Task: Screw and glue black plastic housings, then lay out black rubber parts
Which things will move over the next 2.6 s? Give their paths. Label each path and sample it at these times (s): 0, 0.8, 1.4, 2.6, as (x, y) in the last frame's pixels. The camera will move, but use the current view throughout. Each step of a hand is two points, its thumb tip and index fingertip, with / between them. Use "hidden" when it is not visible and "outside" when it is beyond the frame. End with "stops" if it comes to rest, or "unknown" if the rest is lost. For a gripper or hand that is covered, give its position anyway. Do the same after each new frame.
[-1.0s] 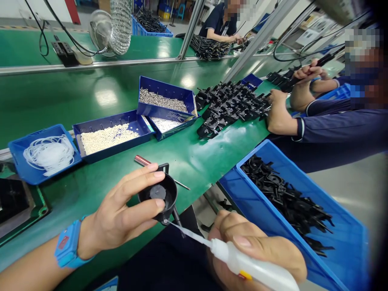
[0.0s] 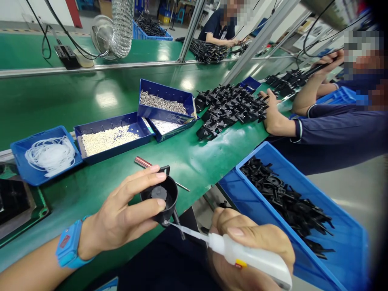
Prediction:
right hand: outside/(229, 234) outside/(228, 233) outside/(229, 233) (273, 289)/(228, 232)

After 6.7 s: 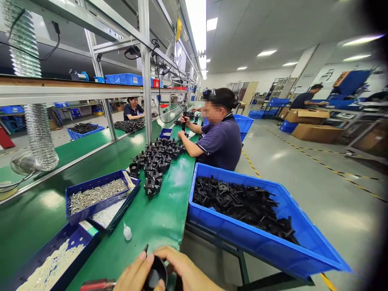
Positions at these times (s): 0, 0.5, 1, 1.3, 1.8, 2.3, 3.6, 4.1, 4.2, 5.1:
black plastic housing: (154, 272) (180, 200) (165, 148) (170, 152) (172, 155) (173, 156) (131, 166) stops
black plastic housing: (133, 171) (133, 171) (133, 171) (136, 169) (139, 173) stops
right hand: outside/(148, 265) (177, 213)/(174, 192) (163, 153)/(162, 143) (167, 157)/(167, 148) (170, 160)/(169, 152) (171, 160)/(169, 152) (137, 167)/(125, 167) (135, 169)/(125, 165) (134, 169)/(125, 164) (143, 167)/(139, 162)

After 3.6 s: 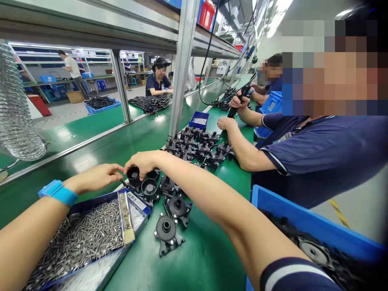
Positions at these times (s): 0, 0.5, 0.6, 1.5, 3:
left hand: (124, 179)/(126, 173) (125, 180)/(127, 177) (127, 178)/(128, 174) (141, 179)/(139, 172) (143, 180)/(142, 174)
right hand: (143, 179)/(124, 174) (139, 183)/(125, 172) (137, 184)/(126, 170) (150, 189)/(146, 173) (149, 183)/(148, 185)

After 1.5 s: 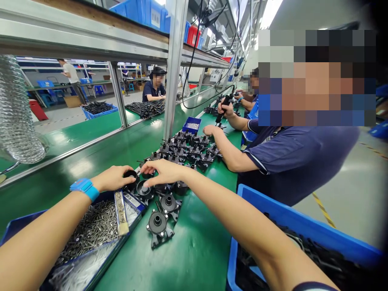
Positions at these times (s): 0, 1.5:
right hand: (145, 187)/(141, 173) (143, 183)/(142, 184)

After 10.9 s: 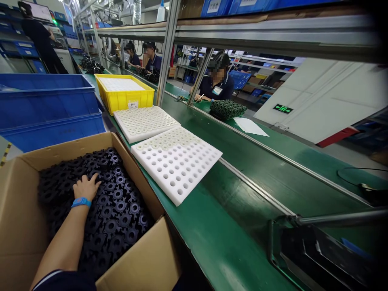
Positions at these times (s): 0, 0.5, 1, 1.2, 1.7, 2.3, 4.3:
black rubber part: hidden hidden (218, 231) outside outside outside hidden
black rubber part: hidden hidden (198, 237) outside outside outside (290, 287)
left hand: (98, 181)/(93, 174) (99, 181)/(93, 177) (219, 261)/(236, 255) outside outside outside (75, 208)/(63, 203)

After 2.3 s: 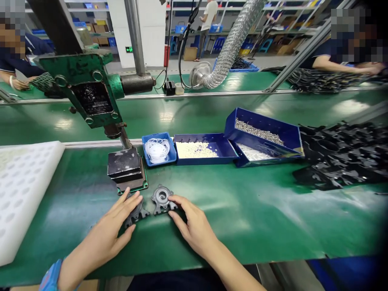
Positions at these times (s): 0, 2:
black rubber part: (162, 200) (149, 190)
left hand: (130, 219)/(141, 198) outside

